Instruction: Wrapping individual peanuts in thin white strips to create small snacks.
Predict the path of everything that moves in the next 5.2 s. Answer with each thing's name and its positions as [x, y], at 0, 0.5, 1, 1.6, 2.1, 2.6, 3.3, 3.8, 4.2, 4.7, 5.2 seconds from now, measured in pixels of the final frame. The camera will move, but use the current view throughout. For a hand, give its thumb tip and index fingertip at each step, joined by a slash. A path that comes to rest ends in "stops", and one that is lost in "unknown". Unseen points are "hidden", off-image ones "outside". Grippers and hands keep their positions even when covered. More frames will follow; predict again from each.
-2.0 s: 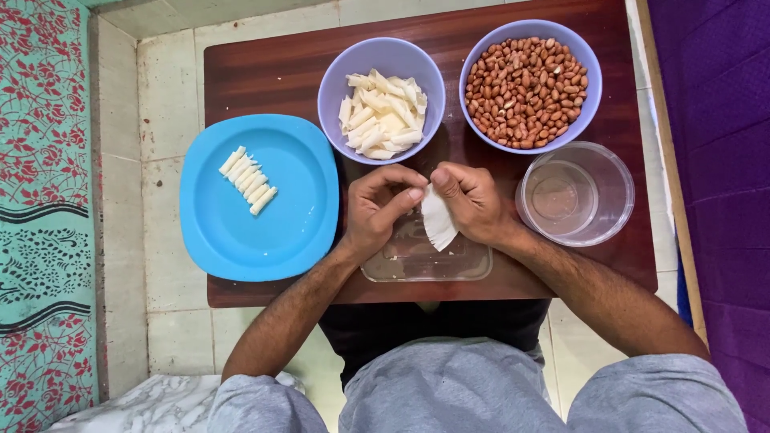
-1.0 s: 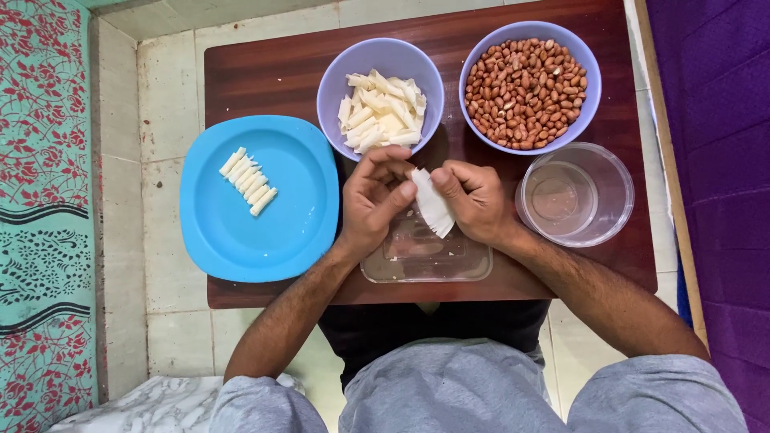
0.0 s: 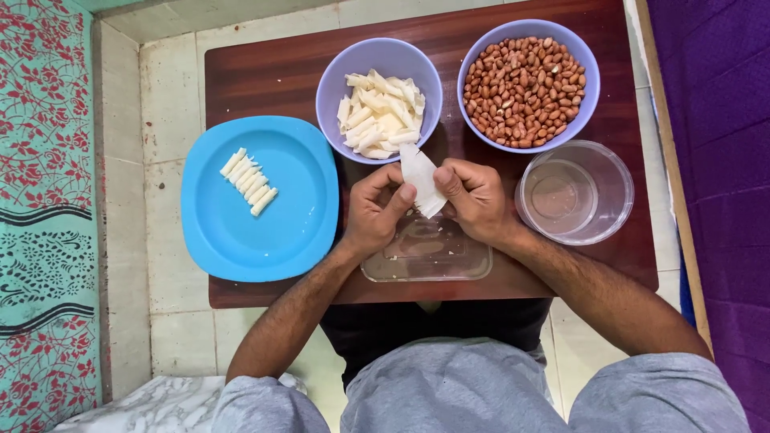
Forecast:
thin white wrapper strip: [421, 182] [421, 170] [413, 163] [427, 190] [437, 197] [435, 203] [430, 214] [429, 216] [425, 201] stops
left hand: [417, 188]/[419, 200] [442, 201]/[432, 207] [432, 193]/[424, 199] [432, 203]/[430, 205] [435, 201]/[426, 211] [426, 193]/[427, 198] [418, 190]/[417, 199] [415, 186]/[419, 198] [407, 175]/[416, 189] [411, 183]/[416, 196] [407, 182]/[410, 191]
right hand: [439, 166]/[445, 205] [446, 157]/[444, 199] [441, 169]/[441, 194] [438, 163]/[444, 200] [440, 163]/[443, 192] [444, 166]/[436, 189] [428, 173]/[428, 197] [434, 171]/[433, 199] [428, 174]/[435, 204] [431, 173]/[439, 208] [431, 172]/[441, 209]

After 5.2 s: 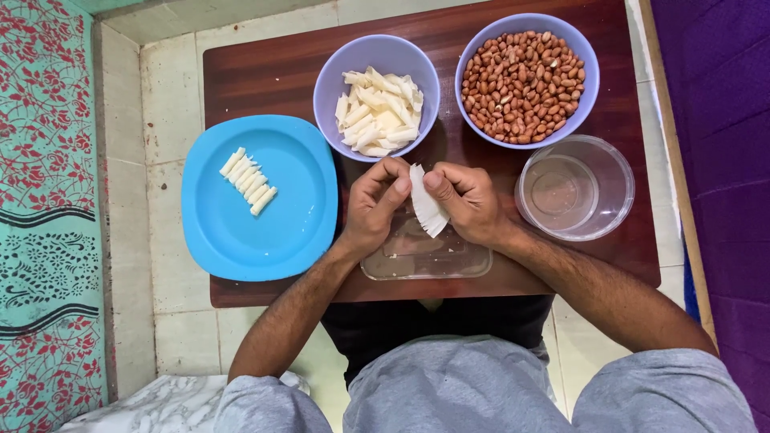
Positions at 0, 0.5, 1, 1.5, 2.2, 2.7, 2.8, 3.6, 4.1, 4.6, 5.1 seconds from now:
thin white wrapper strip: [426, 202] [425, 205] [424, 207] [423, 208] [425, 203] [430, 198] [428, 199] [432, 256] [436, 255] [437, 271] [431, 273]
left hand: [404, 181]/[408, 190] [408, 181]/[414, 190] [407, 180]/[411, 191] [396, 174]/[405, 186] [407, 188]/[411, 192] [428, 212]/[421, 218] [435, 223]/[424, 231] [434, 294]/[425, 298] [435, 294]/[425, 299] [432, 302]/[424, 311] [420, 285]/[423, 303]
right hand: [428, 171]/[440, 208] [426, 175]/[441, 210] [424, 176]/[435, 211] [422, 179]/[434, 211] [427, 174]/[436, 209] [439, 172]/[446, 214] [438, 179]/[443, 218] [443, 229]/[445, 275] [453, 253]/[449, 286] [453, 265]/[447, 294] [443, 265]/[447, 300]

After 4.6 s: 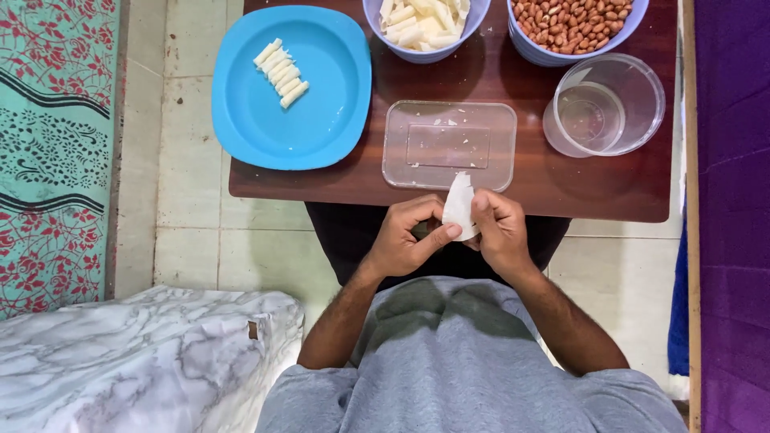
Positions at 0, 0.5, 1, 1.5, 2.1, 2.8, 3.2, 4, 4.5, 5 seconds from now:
thin white wrapper strip: [460, 206] [454, 208] [456, 197] [463, 194] [457, 175] [457, 158] [473, 149] [484, 151] stops
left hand: [459, 226]/[448, 237] [447, 209]/[446, 230] [446, 194]/[447, 221] [455, 195]/[456, 210] [451, 213]/[435, 173] [446, 177]/[455, 162] [458, 162]/[469, 151] [567, 61]/outside outside [573, 4]/outside
right hand: [481, 196]/[469, 228] [471, 193]/[469, 232] [479, 178]/[464, 217] [475, 173]/[473, 211] [473, 160]/[475, 148] [467, 182]/[461, 166] [559, 157]/[555, 149] [620, 48]/outside [630, 4]/outside [645, 3]/outside

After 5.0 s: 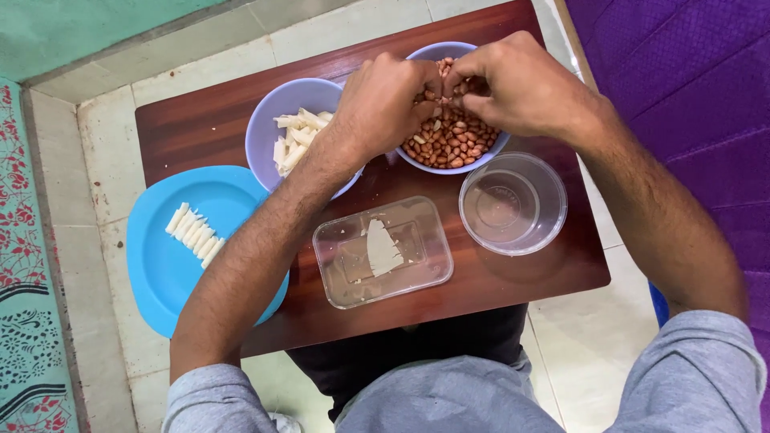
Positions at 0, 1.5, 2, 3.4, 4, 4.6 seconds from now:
thin white wrapper strip: [383, 249] [383, 249] [383, 249] [364, 246] stops
single reddish peanut: [443, 101] [446, 106] [407, 186] hidden hidden hidden
left hand: [420, 104]/[427, 92] [440, 109]/[436, 100] [400, 198]/[398, 185] [365, 275]/[358, 272] stops
right hand: [475, 94]/[455, 82] [456, 107]/[455, 99] [416, 188]/[415, 191] [383, 270]/[378, 269] [380, 267]/[380, 263] [382, 271]/[380, 269]

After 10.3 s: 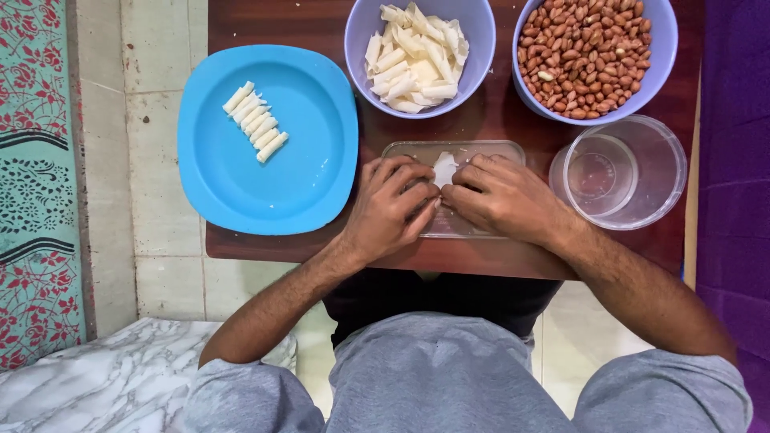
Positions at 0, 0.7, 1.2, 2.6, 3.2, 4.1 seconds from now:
thin white wrapper strip: [444, 171] [443, 168] [446, 169] [460, 164] stops
left hand: [437, 199]/[436, 194] [439, 201]/[438, 192] [440, 198]/[440, 195] [454, 191]/[444, 189] stops

